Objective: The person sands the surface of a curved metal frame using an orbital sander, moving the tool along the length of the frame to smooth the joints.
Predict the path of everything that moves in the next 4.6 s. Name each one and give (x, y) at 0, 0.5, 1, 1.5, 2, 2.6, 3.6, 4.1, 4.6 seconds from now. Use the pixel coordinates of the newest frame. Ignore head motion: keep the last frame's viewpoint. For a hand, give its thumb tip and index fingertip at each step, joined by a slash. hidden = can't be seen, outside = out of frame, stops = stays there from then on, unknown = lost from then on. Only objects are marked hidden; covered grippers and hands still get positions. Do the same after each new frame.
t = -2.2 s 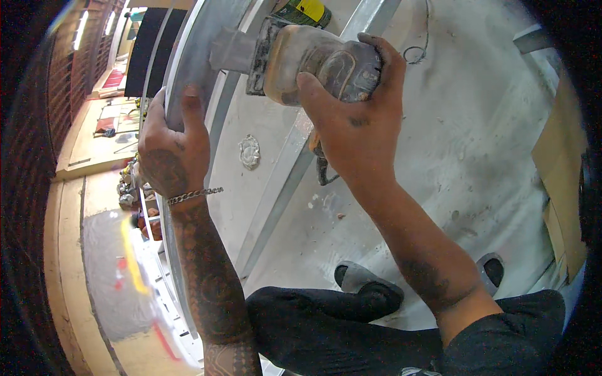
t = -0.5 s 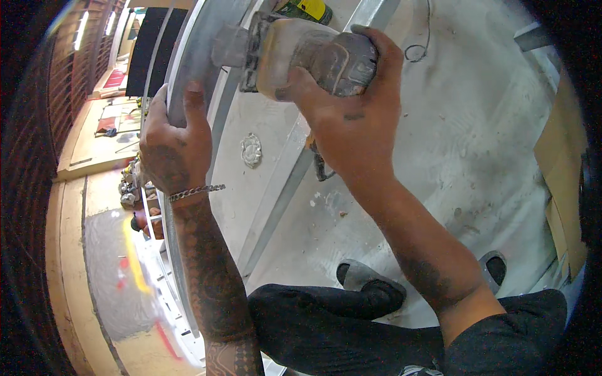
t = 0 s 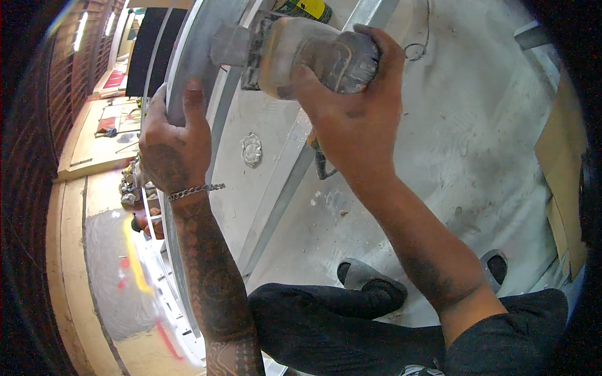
gray and orange orbital sander: (310, 57) (311, 58) (312, 62) (310, 57) (307, 52) (310, 54) (313, 44) (316, 55) (309, 54)
right hand: (299, 71)/(358, 31) (302, 70)/(360, 32) (298, 80)/(354, 37) (298, 72)/(355, 32) (299, 64)/(354, 25) (295, 63)/(354, 27) (299, 52)/(361, 14) (303, 70)/(365, 28) (295, 70)/(357, 24)

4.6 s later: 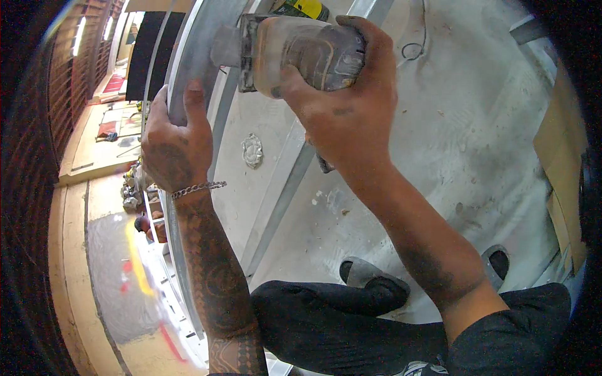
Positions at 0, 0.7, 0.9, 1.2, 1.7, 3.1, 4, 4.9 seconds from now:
gray and orange orbital sander: (301, 55) (322, 62) (331, 65) (322, 59) (298, 48) (274, 25) (277, 33) (285, 26)
left hand: (198, 78)/(167, 87) (243, 65)/(178, 54) (246, 64)/(178, 51) (242, 59)/(175, 53) (210, 54)/(175, 52) (189, 75)/(177, 58) stops
right hand: (288, 71)/(346, 23) (318, 77)/(366, 41) (328, 79)/(374, 47) (317, 74)/(365, 35) (290, 67)/(342, 11) (276, 30)/outside (286, 43)/(332, 2) (274, 32)/outside

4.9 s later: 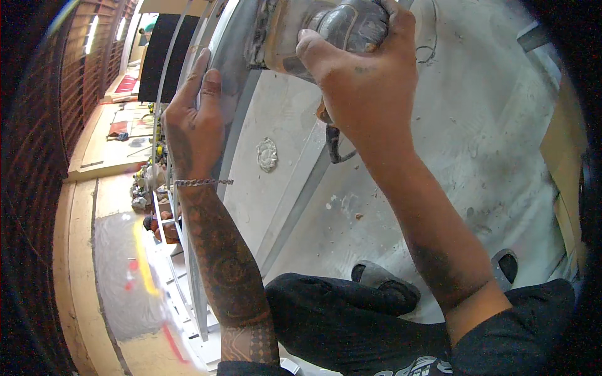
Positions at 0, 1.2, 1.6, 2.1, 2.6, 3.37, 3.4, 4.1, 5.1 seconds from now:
gray and orange orbital sander: (318, 30) (318, 37) (313, 50) (312, 48) (314, 52) (294, 78) (293, 78) (289, 83) (291, 76)
left hand: (214, 70)/(203, 52) (215, 61)/(198, 57) (211, 60)/(200, 57) (214, 59)/(202, 55) (214, 57)/(203, 51) (209, 61)/(200, 55) stops
right hand: (309, 35)/(354, 5) (316, 47)/(370, 10) (300, 60)/(352, 20) (310, 59)/(362, 12) (310, 69)/(361, 16) (322, 107)/(307, 50) (320, 109)/(299, 55) (326, 114)/(284, 73) (306, 119)/(283, 65)

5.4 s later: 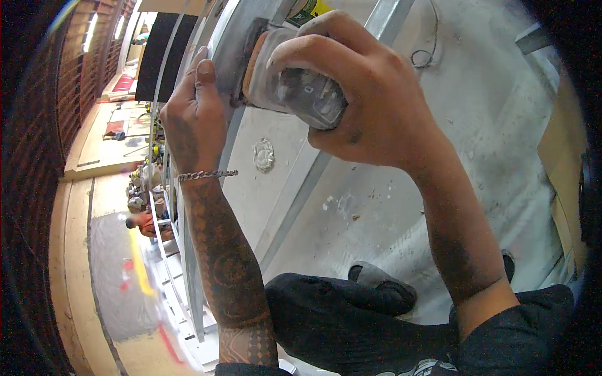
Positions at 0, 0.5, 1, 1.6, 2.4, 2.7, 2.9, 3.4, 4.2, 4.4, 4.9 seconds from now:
gray and orange orbital sander: (290, 75) (291, 69) (288, 74) (294, 66) (284, 85) (292, 71) (302, 65) (286, 89) (287, 73) (301, 65) (312, 68)
right hand: (310, 121)/(278, 63) (305, 112)/(284, 52) (309, 113)/(283, 59) (310, 105)/(294, 45) (311, 115)/(276, 79) (314, 104)/(285, 60) (320, 102)/(298, 44) (318, 122)/(281, 89) (323, 105)/(281, 63) (315, 104)/(297, 45) (336, 106)/(321, 50)

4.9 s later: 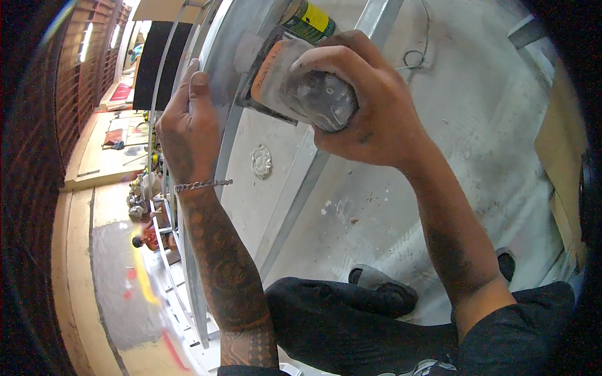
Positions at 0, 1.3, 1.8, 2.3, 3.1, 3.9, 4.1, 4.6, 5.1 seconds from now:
gray and orange orbital sander: (299, 81) (282, 83) (286, 72) (279, 72) (275, 79) (273, 82) (274, 79) (274, 77) (273, 73)
right hand: (325, 117)/(306, 63) (314, 112)/(277, 70) (305, 115)/(277, 57) (304, 115)/(273, 50) (302, 123)/(271, 61) (306, 114)/(264, 69) (301, 111)/(269, 66) (300, 108)/(270, 69) (306, 107)/(266, 59)

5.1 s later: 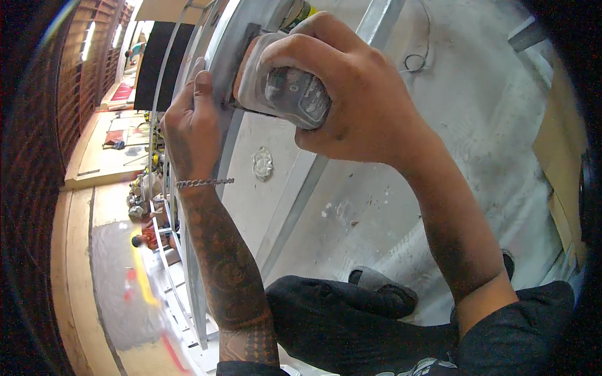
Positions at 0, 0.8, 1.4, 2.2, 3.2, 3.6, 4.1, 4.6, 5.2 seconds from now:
gray and orange orbital sander: (278, 78) (278, 91) (278, 87) (286, 76) (306, 88) (311, 84) (304, 93) (282, 104) (280, 112)
left hand: (205, 68)/(199, 64) (202, 69)/(198, 67) (204, 66)/(200, 63) (207, 68)/(202, 66) (241, 58)/(203, 53) (239, 57)/(198, 52) (230, 67)/(204, 53) (213, 69)/(205, 57) (214, 66)/(205, 53)
right hand: (310, 111)/(272, 65) (306, 123)/(274, 81) (303, 118)/(270, 78) (311, 116)/(286, 52) (329, 122)/(311, 84) (333, 119)/(316, 77) (324, 126)/(307, 93) (316, 133)/(278, 111) (316, 142)/(272, 114)

